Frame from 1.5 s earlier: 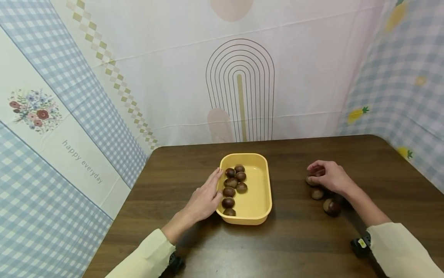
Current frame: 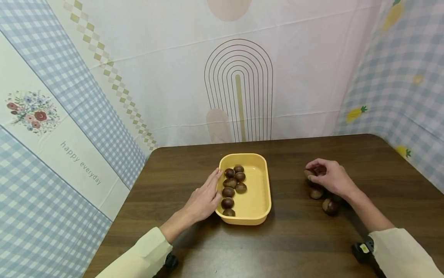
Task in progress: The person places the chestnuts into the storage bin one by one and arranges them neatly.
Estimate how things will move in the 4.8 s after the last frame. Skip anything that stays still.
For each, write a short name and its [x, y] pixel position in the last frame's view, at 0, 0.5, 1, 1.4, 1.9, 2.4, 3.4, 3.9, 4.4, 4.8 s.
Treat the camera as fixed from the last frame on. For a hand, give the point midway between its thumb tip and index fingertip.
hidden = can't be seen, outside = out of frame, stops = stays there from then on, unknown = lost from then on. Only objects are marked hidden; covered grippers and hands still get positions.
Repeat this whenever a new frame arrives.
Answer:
brown chestnut: [309, 174] [300, 168] [271, 170] [254, 176] [243, 186] [241, 191] [240, 198] stops
right hand: [308, 172] [298, 168] [272, 169] [254, 177] [244, 184] [240, 191] [239, 190] [255, 167] [287, 158] [310, 162]

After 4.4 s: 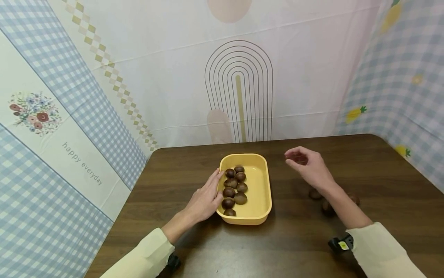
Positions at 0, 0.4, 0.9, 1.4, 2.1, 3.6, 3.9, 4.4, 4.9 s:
brown chestnut: [327, 187] [327, 187] [327, 187] [327, 187] [327, 186] [313, 171] [302, 170] [278, 173] [257, 179]
right hand: [287, 158] [310, 162] [326, 171] [327, 181] [325, 184] [311, 170] [301, 169] [277, 172] [256, 180]

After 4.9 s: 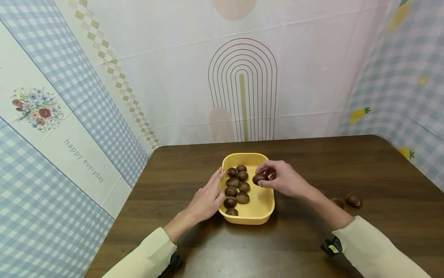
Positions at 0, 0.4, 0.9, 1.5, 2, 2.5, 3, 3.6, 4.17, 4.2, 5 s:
brown chestnut: [260, 179] [247, 189] [243, 199] [242, 205] stops
right hand: [259, 180] [247, 190] [242, 200] [241, 206] [242, 203] [248, 186] [271, 166] [302, 169] [315, 185] [315, 186] [315, 192]

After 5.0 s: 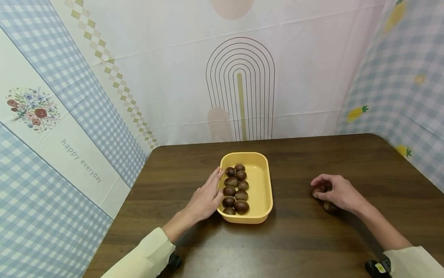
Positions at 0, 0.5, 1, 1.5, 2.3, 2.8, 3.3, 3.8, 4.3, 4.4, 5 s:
brown chestnut: [317, 192] [314, 183] [292, 176] [262, 183] [249, 207] [249, 211] stops
right hand: [313, 190] [309, 182] [289, 176] [261, 184] [247, 208] [247, 210] [248, 206] [257, 185] [285, 174] [292, 176] [318, 192]

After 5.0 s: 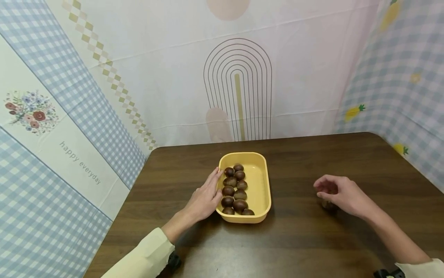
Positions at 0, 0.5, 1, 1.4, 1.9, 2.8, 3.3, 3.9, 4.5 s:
brown chestnut: [328, 204] [329, 204] [330, 205] [329, 203] [317, 186] [278, 177] [260, 184] [250, 194] [250, 198]
right hand: [316, 191] [321, 200] [324, 205] [322, 202] [311, 187] [274, 179] [257, 186] [248, 196] [247, 200]

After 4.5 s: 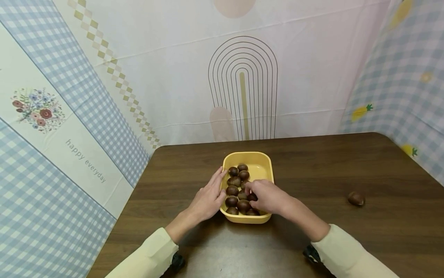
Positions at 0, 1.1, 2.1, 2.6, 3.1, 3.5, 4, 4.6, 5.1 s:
brown chestnut: [357, 199] [357, 199] [357, 199] [357, 199] [357, 199] [357, 199] [357, 199] [354, 199] [348, 194]
right hand: [251, 200] [252, 202] [257, 191] [286, 173] [333, 175] [347, 181] [348, 193] [348, 196] [342, 191]

